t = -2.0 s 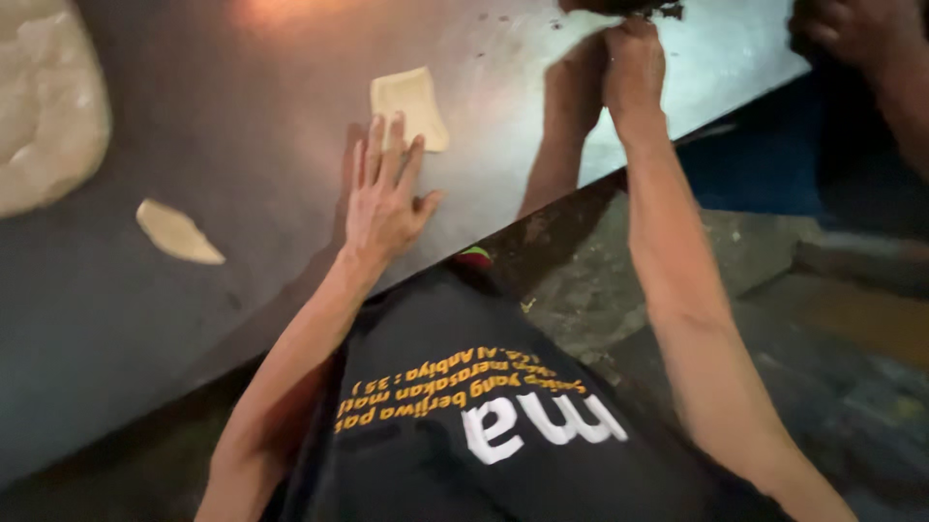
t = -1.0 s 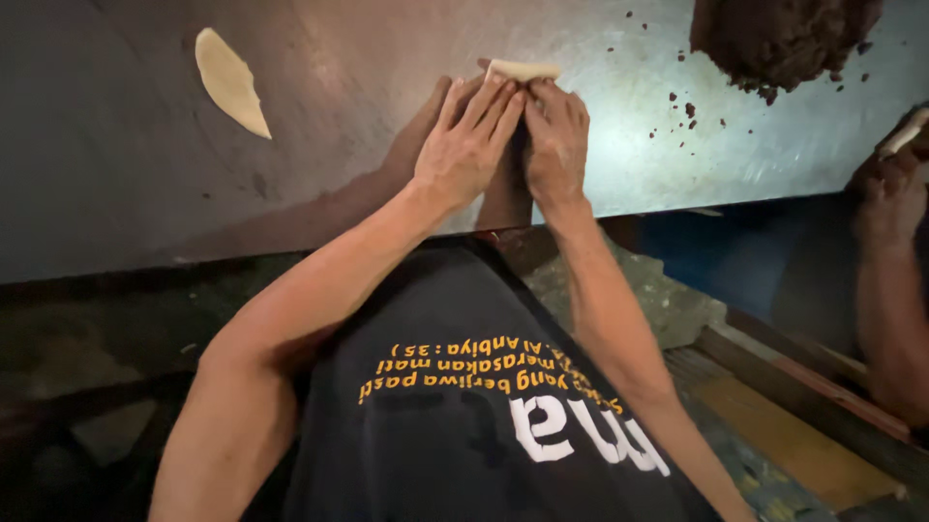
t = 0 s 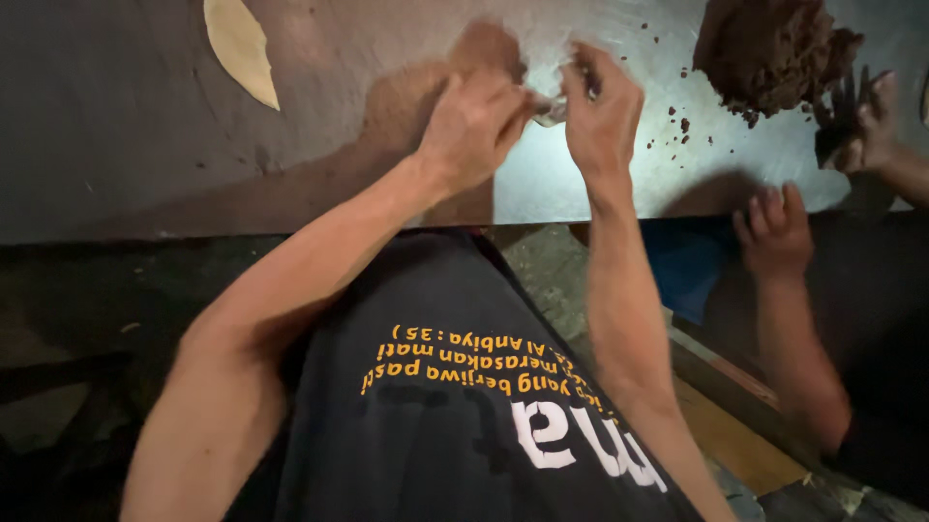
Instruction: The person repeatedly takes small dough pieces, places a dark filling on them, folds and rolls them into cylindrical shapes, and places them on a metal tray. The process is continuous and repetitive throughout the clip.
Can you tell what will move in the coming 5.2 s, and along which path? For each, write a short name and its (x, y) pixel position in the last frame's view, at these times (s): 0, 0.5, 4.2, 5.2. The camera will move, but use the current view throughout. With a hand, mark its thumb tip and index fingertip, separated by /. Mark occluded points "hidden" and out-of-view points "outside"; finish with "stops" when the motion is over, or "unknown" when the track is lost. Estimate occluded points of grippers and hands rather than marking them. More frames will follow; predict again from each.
small dough piece 2: hidden hidden (461, 143) (619, 113)
left hand: (523, 125)/(526, 98) (493, 96)/(488, 77) (458, 138)/(458, 103) (612, 87)/(600, 83)
right hand: (564, 75)/(569, 55) (526, 38)/outside (757, 160)/(730, 138) (642, 106)/(619, 105)

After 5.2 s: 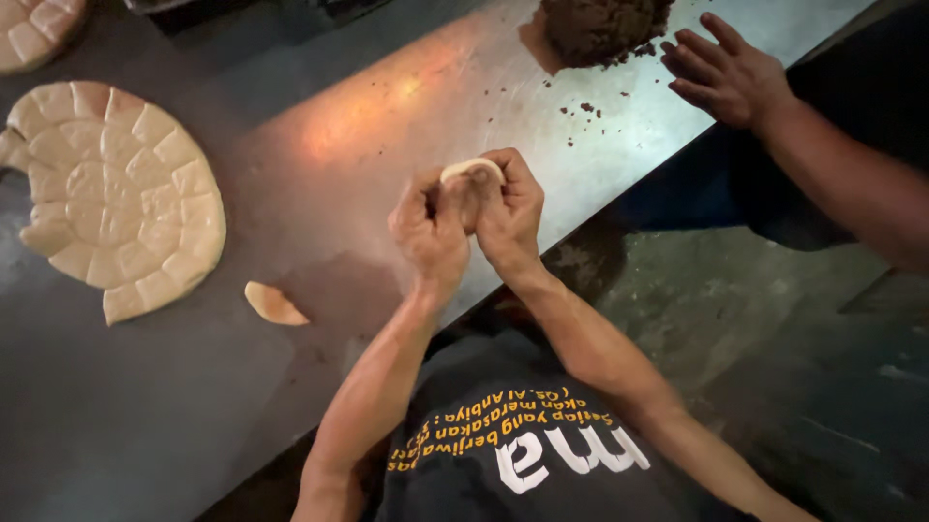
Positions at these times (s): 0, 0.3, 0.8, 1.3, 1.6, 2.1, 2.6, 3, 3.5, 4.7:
small dough piece 2: (472, 183) (507, 169) (445, 183) (446, 186) (449, 184) (455, 179) (451, 175) (459, 163) (467, 181) (469, 213)
left hand: (452, 176)/(448, 178) (477, 151)/(466, 158) (468, 231)/(470, 204) (497, 263)/(475, 203) (503, 258)/(479, 199) (503, 248)/(480, 199) (440, 192)/(423, 165) (468, 194)/(462, 151) (481, 222)/(471, 193) (414, 263)/(409, 256)
right hand: (473, 171)/(470, 178) (506, 150)/(500, 167) (625, 28)/outside (622, 91)/(626, 81) (620, 90)/(619, 69) (615, 96)/(604, 89) (465, 170)/(450, 161) (468, 177)/(459, 165) (487, 197)/(470, 180) (455, 178)/(438, 144)

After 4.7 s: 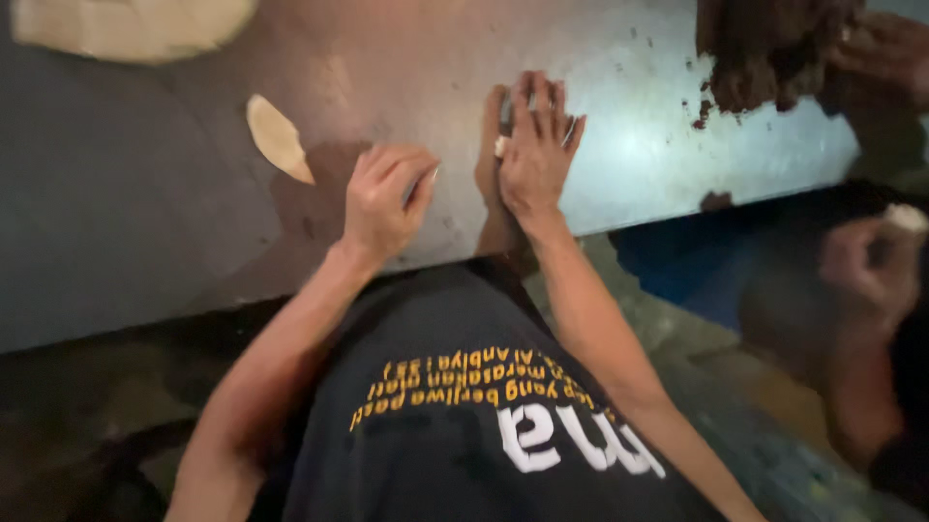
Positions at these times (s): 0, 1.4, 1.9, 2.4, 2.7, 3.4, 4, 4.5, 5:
small dough piece 2: (508, 146) (505, 110) hidden hidden hidden hidden hidden hidden hidden
small dough piece 3: hidden hidden hidden hidden hidden outside outside (452, 160) (491, 136)
left hand: (434, 172)/(436, 162) (483, 145)/(481, 99) (454, 144)/(429, 100) (460, 143)/(434, 97) (470, 125)/(446, 83) outside outside (435, 193)/(442, 159) (475, 122)/(471, 125)
right hand: (517, 99)/(527, 49) (525, 116)/(520, 86) unknown

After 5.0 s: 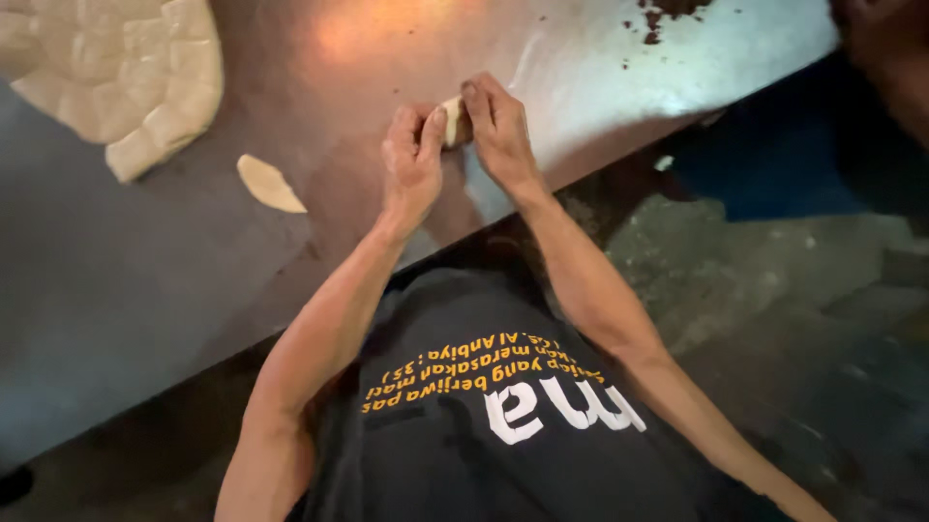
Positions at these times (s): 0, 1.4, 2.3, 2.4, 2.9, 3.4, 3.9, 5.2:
small dough piece 3: (454, 122) (463, 103) (469, 90) (471, 95) (482, 106) (471, 111) hidden outside
left hand: (438, 115)/(439, 121) (505, 203)/(494, 132) (452, 84)/(449, 43) (459, 78)/(461, 31) (474, 152)/(469, 110) (483, 183)/(473, 141) (456, 141)/(448, 125) (442, 124)/(429, 101)
right hand: (468, 83)/(460, 92) (655, 26)/(655, 3) (478, 84)/(472, 58) (476, 86)/(475, 60) (486, 111)/(475, 93) (497, 140)/(479, 119) (445, 84)/(425, 55) outside

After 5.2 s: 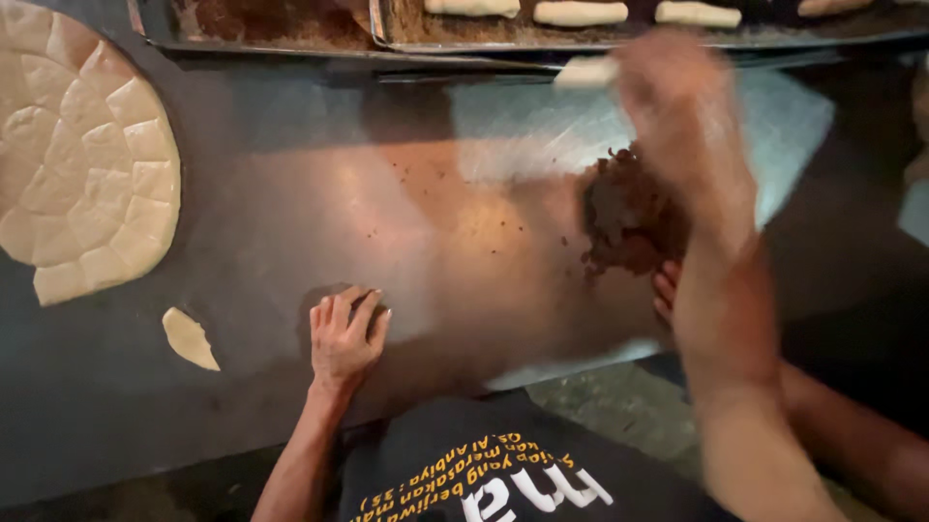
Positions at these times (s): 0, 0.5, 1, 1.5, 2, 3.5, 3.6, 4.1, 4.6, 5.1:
small dough piece 4: (60, 283) (60, 283) (60, 283) (60, 283) (48, 244) (381, 346) (391, 345) (426, 374) (309, 306) (403, 305)
left hand: (385, 313)/(377, 293) (380, 310)/(374, 294) (386, 307)/(377, 291) (233, 281)/(210, 264) (95, 226)/(51, 239) (371, 332)/(368, 332) (382, 337)/(389, 336) (430, 357)/(424, 349) (378, 360)/(369, 357) (413, 396)/(423, 341)

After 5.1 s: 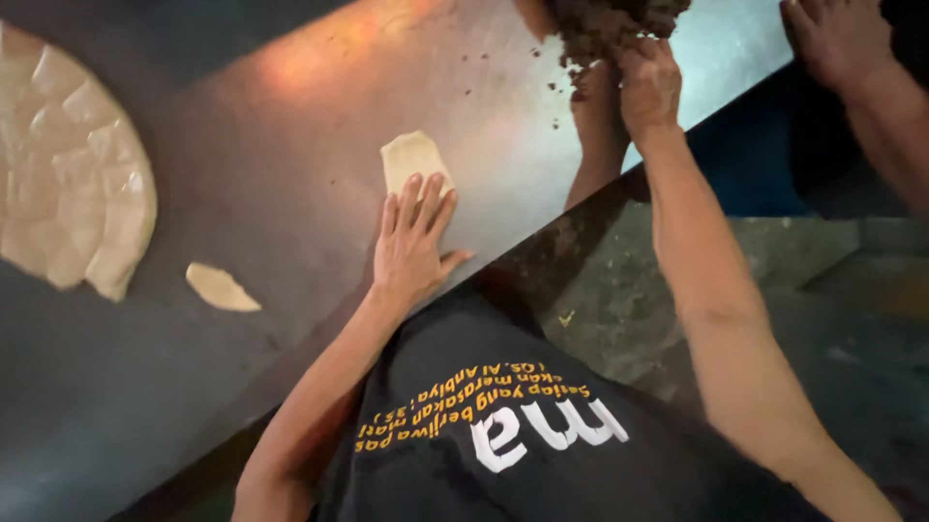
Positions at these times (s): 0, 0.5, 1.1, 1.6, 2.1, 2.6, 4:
small dough piece 4: (417, 168) (396, 172) (394, 180) (401, 188) (402, 198) (380, 180) (378, 176)
left hand: (466, 256)/(451, 195) (409, 216)/(405, 187) (418, 211)/(408, 175) (437, 242)/(423, 206) (445, 250)/(431, 214) (345, 266)/(339, 259) (389, 176)/(377, 161)
right hand: (632, 57)/(613, 40) (426, 157)/(409, 150) (428, 189)/(415, 171) (436, 205)/(421, 189) (421, 162)/(419, 150) (382, 152)/(366, 97) (364, 135)/(342, 100)

